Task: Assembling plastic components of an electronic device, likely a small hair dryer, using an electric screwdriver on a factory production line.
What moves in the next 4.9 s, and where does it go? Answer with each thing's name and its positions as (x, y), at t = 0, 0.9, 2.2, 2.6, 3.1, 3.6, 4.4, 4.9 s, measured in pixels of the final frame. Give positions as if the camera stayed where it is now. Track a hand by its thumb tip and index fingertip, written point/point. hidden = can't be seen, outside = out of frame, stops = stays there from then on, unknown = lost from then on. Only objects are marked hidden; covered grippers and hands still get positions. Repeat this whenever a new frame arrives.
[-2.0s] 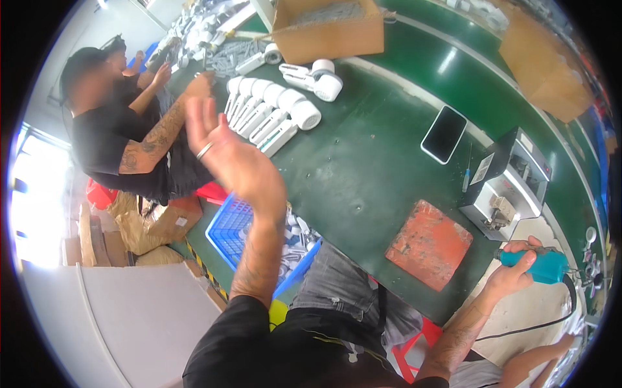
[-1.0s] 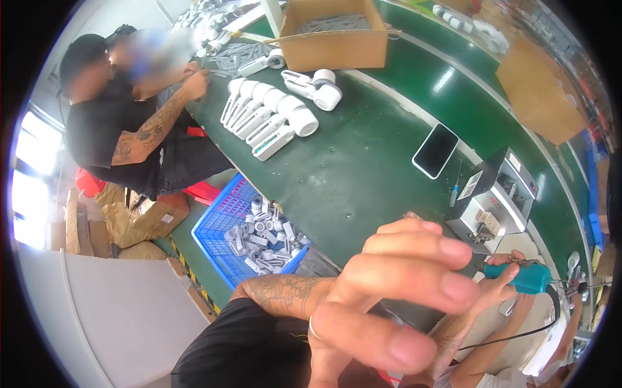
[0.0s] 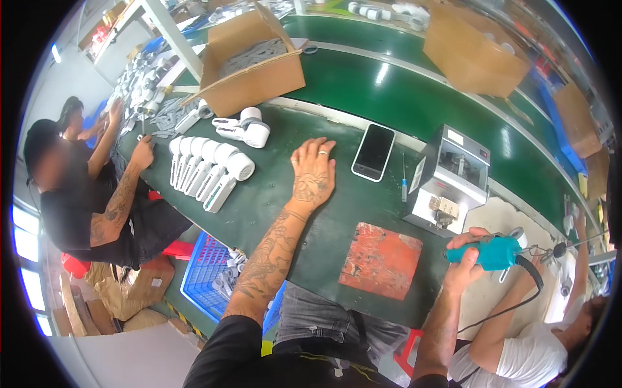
teal electric screwdriver: (488, 253) (489, 250) (488, 249) (496, 259) (494, 281) (498, 339) (503, 200) (497, 217)
white plastic hair-dryer-shaped device: hidden hidden hidden hidden (527, 263) (509, 249) (421, 269) (424, 259)
left hand: (331, 159)/(332, 146) (339, 168)/(338, 149) (354, 180)/(339, 149) (365, 185)/(353, 154) (470, 227)/(479, 220) (507, 257)/(500, 242) (413, 266)/(417, 255) (417, 269)/(421, 247)
right hand: (473, 252)/(475, 229) (476, 247)/(476, 226) (475, 247)/(474, 228) (481, 256)/(482, 235) (471, 274)/(484, 258) (481, 329)/(495, 316) (488, 186)/(474, 180) (476, 203)/(463, 203)

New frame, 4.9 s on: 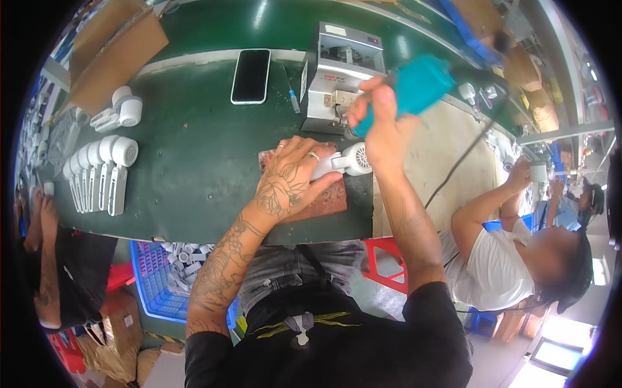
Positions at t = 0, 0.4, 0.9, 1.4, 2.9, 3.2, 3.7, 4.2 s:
teal electric screwdriver: (408, 92) (405, 110) (399, 110) (406, 83) (451, 207) (451, 232) (450, 234) (448, 212)
white plastic hair-dryer-shaped device: (339, 162) (340, 164) (337, 163) (339, 164) (323, 185) (154, 161) (138, 166) (138, 166)
white plastic hair-dryer-shaped device: hidden hidden hidden (430, 127) (430, 127) (430, 127) (430, 127) (417, 152)
left hand: (337, 177)/(333, 152) (338, 178)/(331, 154) (338, 176)/(330, 153) (335, 171)/(333, 153) (312, 199)/(315, 183) (156, 175)/(146, 165) (439, 142)/(417, 122) (410, 160)/(404, 145)
right hand: (376, 81)/(363, 89) (374, 106)/(362, 105) (371, 108)/(358, 114) (381, 71)/(370, 72) (477, 214)/(435, 181) (452, 246)/(426, 212) (439, 250)/(417, 214) (431, 218)/(423, 193)

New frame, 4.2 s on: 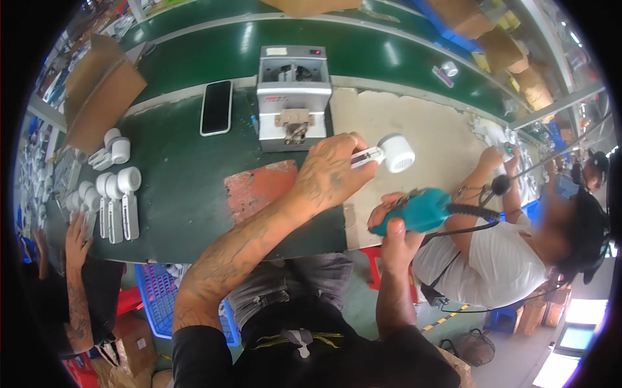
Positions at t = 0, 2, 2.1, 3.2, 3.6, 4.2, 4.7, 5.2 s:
teal electric screwdriver: (416, 212) (335, 122) (335, 121) (352, 140) (351, 147) (429, 133) (374, 124) (373, 128)
white plastic hair-dryer-shaped device: (375, 154) (294, 185) (293, 185) (295, 182) (296, 184) (307, 211) (172, 196) (142, 201)
left hand: (371, 164)/(364, 149) (289, 184)/(286, 174) (288, 184)/(286, 174) (288, 183)/(288, 176) (289, 186)/(288, 179) (299, 222)/(305, 202) (178, 208)/(163, 201) (148, 211)/(136, 205)
right hand: (393, 221)/(389, 196) (303, 132)/(301, 134) (303, 132)/(301, 134) (318, 147)/(312, 135) (316, 158)/(312, 154) (435, 120)/(406, 103) (353, 116)/(357, 108) (348, 122)/(351, 116)

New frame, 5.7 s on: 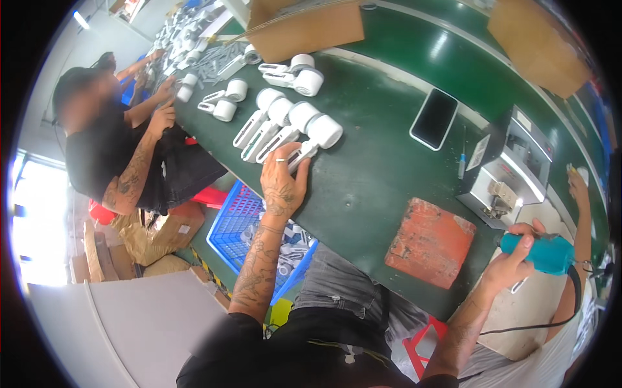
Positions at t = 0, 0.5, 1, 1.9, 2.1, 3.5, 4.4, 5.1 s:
teal electric screwdriver: (540, 252) (536, 250) (534, 288) (547, 322) (568, 281) (543, 235) (555, 206) (534, 266)
white plastic hair-dryer-shaped device: (308, 148) (304, 147) (295, 135) stops
white plastic hair-dryer-shaped device: (520, 282) (520, 282) (520, 282) (466, 259) (466, 254) (466, 246) stops
left hand: (305, 161)/(297, 146) (307, 162)/(302, 147) (530, 242)/(538, 227) (460, 262)/(465, 250) (457, 259)/(466, 243) (459, 257)/(470, 233) (459, 246)/(471, 233) (460, 252)/(467, 235)
right hand: (531, 235)/(533, 223) (524, 235)/(532, 222) (518, 274)/(534, 262) (544, 317)/(546, 282) (572, 276)/(559, 231) (525, 222)/(511, 217) (546, 190)/(531, 184) (523, 255)/(508, 237)

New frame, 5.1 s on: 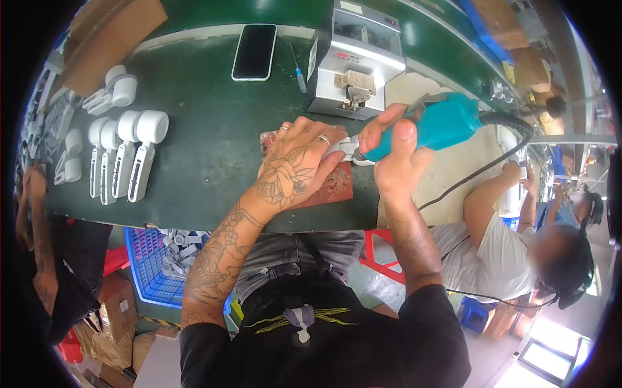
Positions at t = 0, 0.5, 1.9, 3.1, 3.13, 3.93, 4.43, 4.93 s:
teal electric screwdriver: (430, 126) (428, 118) (431, 101) (426, 106) (427, 107) (428, 112) (409, 111) (402, 109)
white plastic hair-dryer-shaped device: (347, 148) (346, 145) (128, 155) stops
right hand: (408, 121)/(383, 115) (402, 116)/(378, 113) (418, 91)/(404, 94) (401, 96)/(410, 83) (400, 96)/(408, 85) (399, 102)/(409, 82) (372, 109)/(405, 77) (370, 105)/(394, 76)

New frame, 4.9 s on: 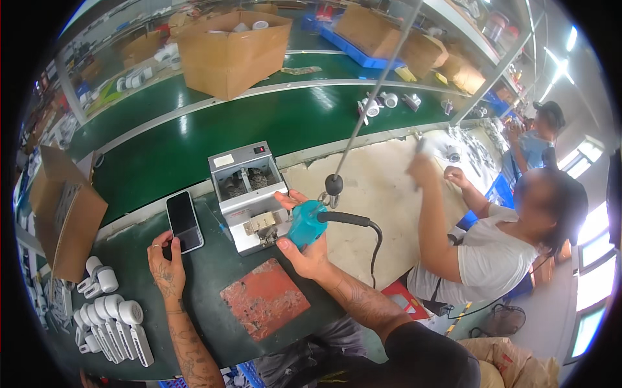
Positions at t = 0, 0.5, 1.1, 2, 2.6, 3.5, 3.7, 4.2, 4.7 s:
teal electric screwdriver: (306, 224) (307, 221) (376, 232) (378, 252) (329, 218) (310, 212) (312, 222) (310, 221) (313, 203)
white plastic hair-dryer-shaped device: (424, 153) (424, 153) (424, 153) (319, 270) (288, 289) (283, 283) stops
left hand: (175, 240)/(169, 234) (176, 239)/(170, 233) (330, 212)/(333, 206) (313, 273)/(306, 257) (297, 289)/(284, 278) (286, 276)/(278, 270) (285, 276)/(278, 272) (284, 275)/(277, 270) (286, 280)/(279, 269)
right hand: (280, 239)/(288, 199) (289, 239)/(297, 203) (357, 252)/(354, 225) (366, 268)/(350, 240) (326, 232)/(281, 205) (284, 229)/(273, 218) (293, 243)/(278, 224) (290, 242)/(281, 235) (290, 212)/(275, 204)

